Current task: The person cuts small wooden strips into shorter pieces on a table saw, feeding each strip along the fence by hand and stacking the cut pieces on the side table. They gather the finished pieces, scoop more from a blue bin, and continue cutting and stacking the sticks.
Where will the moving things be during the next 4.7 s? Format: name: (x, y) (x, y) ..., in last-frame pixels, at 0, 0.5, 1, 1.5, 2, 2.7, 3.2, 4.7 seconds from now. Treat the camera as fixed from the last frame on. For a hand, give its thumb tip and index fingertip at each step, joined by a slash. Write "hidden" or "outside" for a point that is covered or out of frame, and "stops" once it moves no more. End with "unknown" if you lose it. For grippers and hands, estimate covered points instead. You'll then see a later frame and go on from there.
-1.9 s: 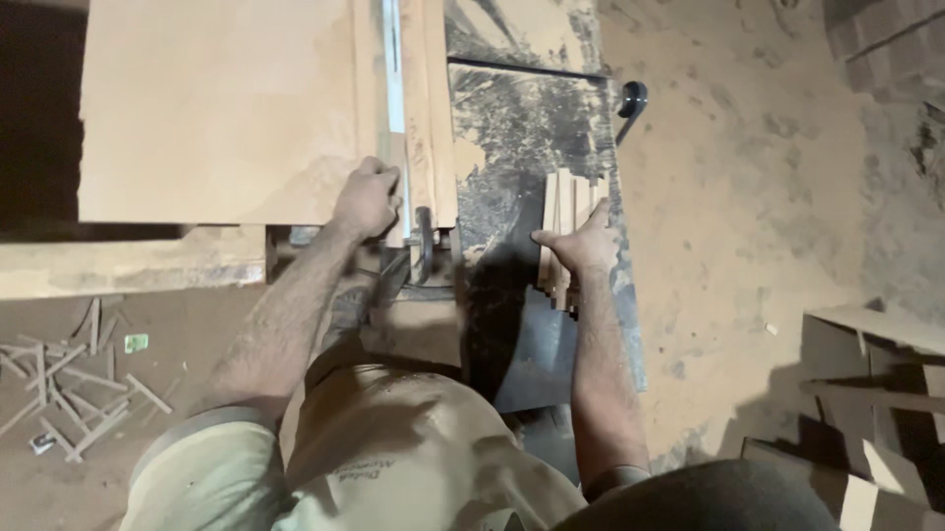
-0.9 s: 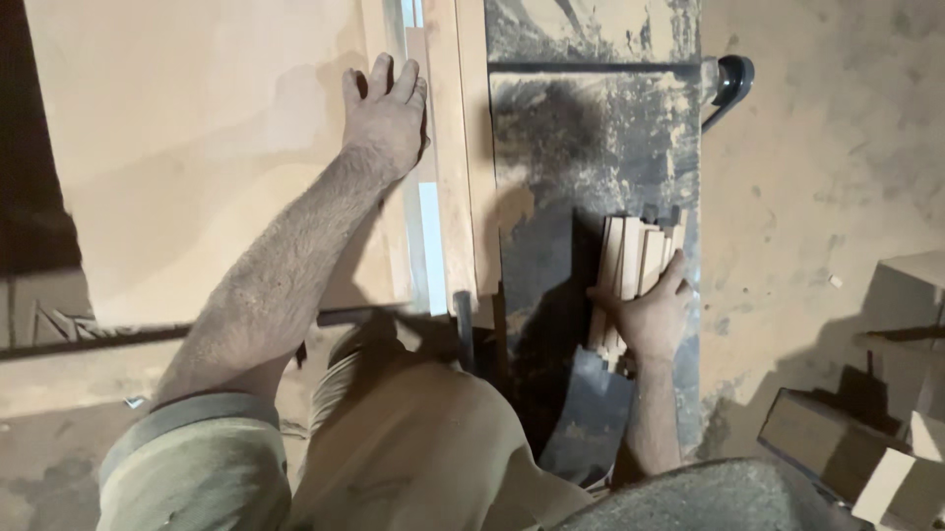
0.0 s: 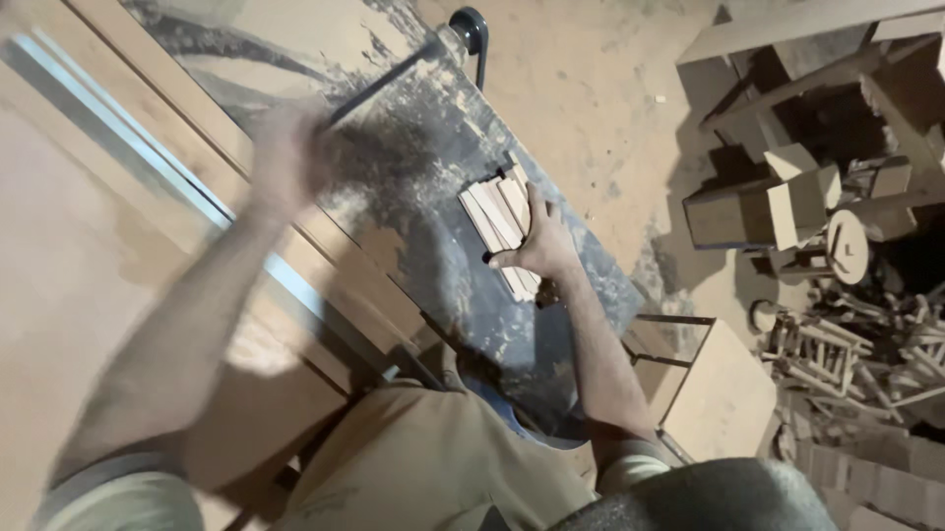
bundle of wooden strips: (506, 233) (499, 218) (491, 208) (500, 205) (512, 214) (500, 232) (499, 219) (504, 212)
thin wooden strip: hidden (440, 224) (307, 284) (338, 304) (264, 233) (89, 95) (79, 109) hidden
thin wooden strip: hidden hidden hidden hidden hidden hidden (448, 220) (266, 240)
left hand: (333, 137)/(321, 128) (455, 251)/(438, 222) (339, 298)/(310, 278) (334, 302)/(310, 273) (271, 242)/(238, 205) (112, 96)/(78, 81) (475, 254)/(446, 217) (265, 259)/(245, 223)
right hand: (494, 268)/(536, 185) (478, 249)/(524, 170) (473, 234)/(515, 154) (479, 234)/(520, 155) (494, 243)/(530, 171) (490, 261)/(533, 182) (481, 245)/(526, 172) (484, 238)/(522, 166)

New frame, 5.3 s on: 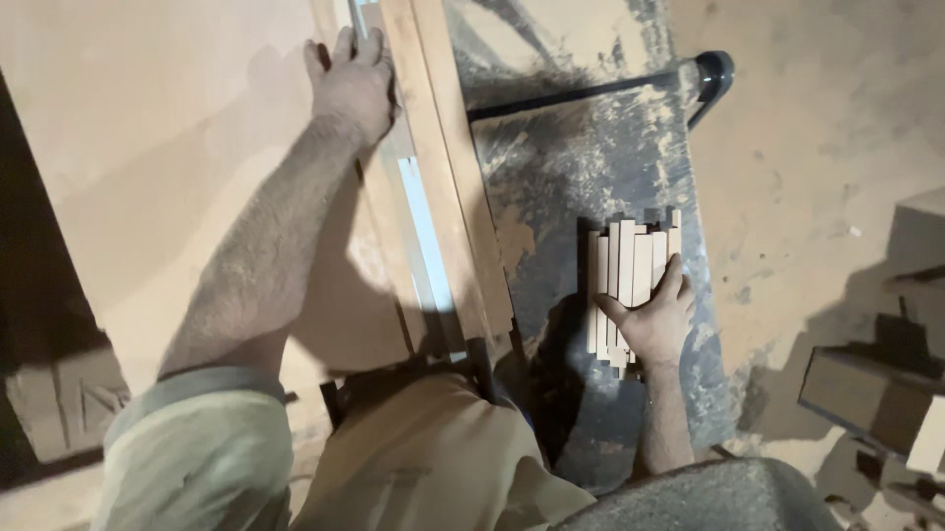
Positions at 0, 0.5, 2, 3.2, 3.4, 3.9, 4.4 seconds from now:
bundle of wooden strips: (633, 288) (619, 278) (629, 258) (635, 266) (640, 273) (630, 284) (621, 274)
thin wooden strip: hidden hidden (430, 251) (427, 218) (413, 175) (375, 62) outside
left hand: (385, 103)/(383, 51) (517, 94)/(533, 75) (451, 267)/(433, 250) (428, 235)/(413, 179) (419, 196)/(403, 140) (376, 87)/(369, 38) (532, 224)/(519, 209)
right hand: (600, 301)/(682, 258) (597, 292)/(679, 253) (581, 269)/(676, 219) (593, 278)/(686, 234) (597, 287)/(684, 242) (590, 299)/(681, 254) (583, 290)/(680, 246)

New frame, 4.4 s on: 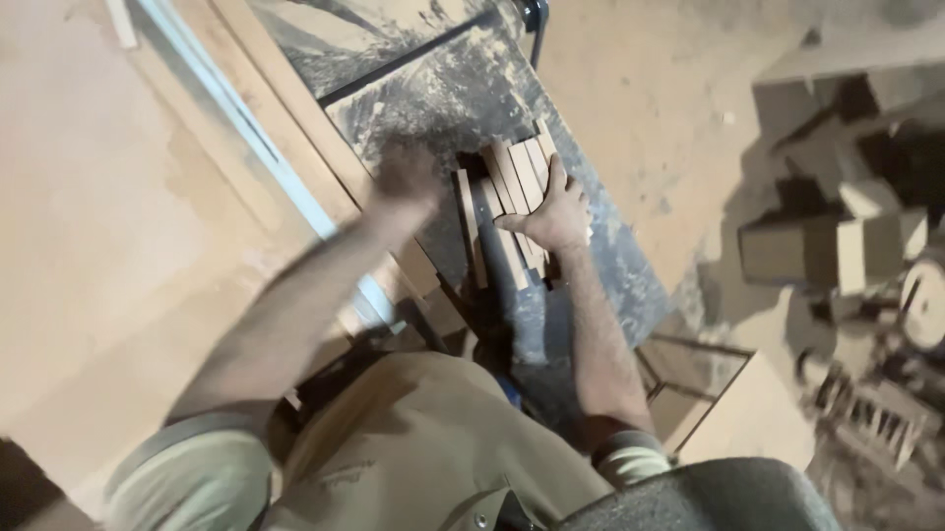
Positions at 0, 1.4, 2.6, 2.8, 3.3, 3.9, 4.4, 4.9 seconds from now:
bundle of wooden strips: (524, 199) (532, 179) (535, 202) (526, 193) (527, 182) (527, 177) (531, 183) (536, 189)
thin wooden strip: (471, 227) (471, 227) (471, 227) (471, 227) (489, 204) (350, 257) (338, 237) (275, 153)
left hand: (429, 184)/(414, 177) (344, 242)/(331, 211) unknown
right hand: (498, 226)/(562, 155) (496, 206)/(555, 136) (506, 227)/(565, 160) (502, 228)/(561, 160) (498, 204)/(558, 141) (493, 202)/(551, 130) (498, 205)/(554, 136) (509, 218)/(563, 150)

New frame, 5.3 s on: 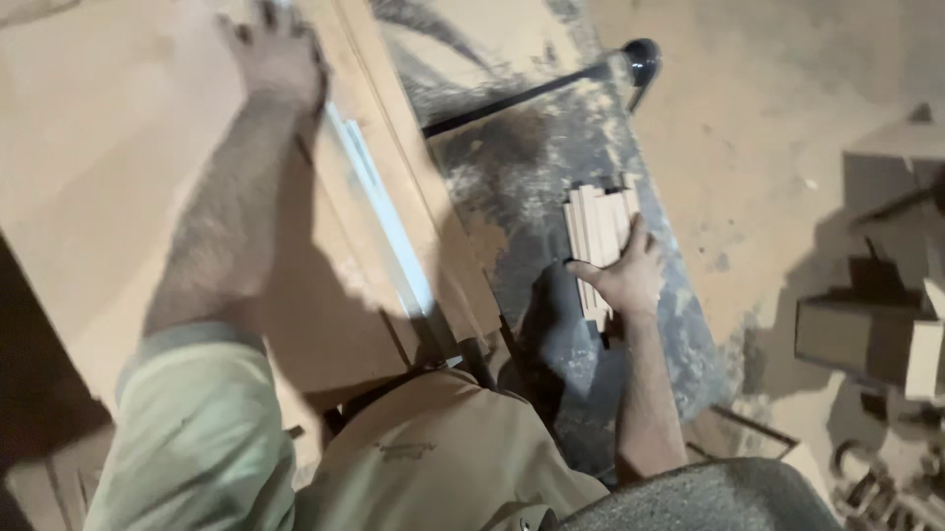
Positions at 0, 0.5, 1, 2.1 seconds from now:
thin wooden strip: (317, 81) (305, 46) hidden hidden
thin wooden strip: hidden hidden (546, 222) (408, 238)
left hand: (316, 59)/(304, 27) (542, 259)/(533, 238) (563, 262)/(558, 234) (414, 259)/(399, 218)
right hand: (571, 271)/(643, 216) (574, 268)/(644, 205) stops

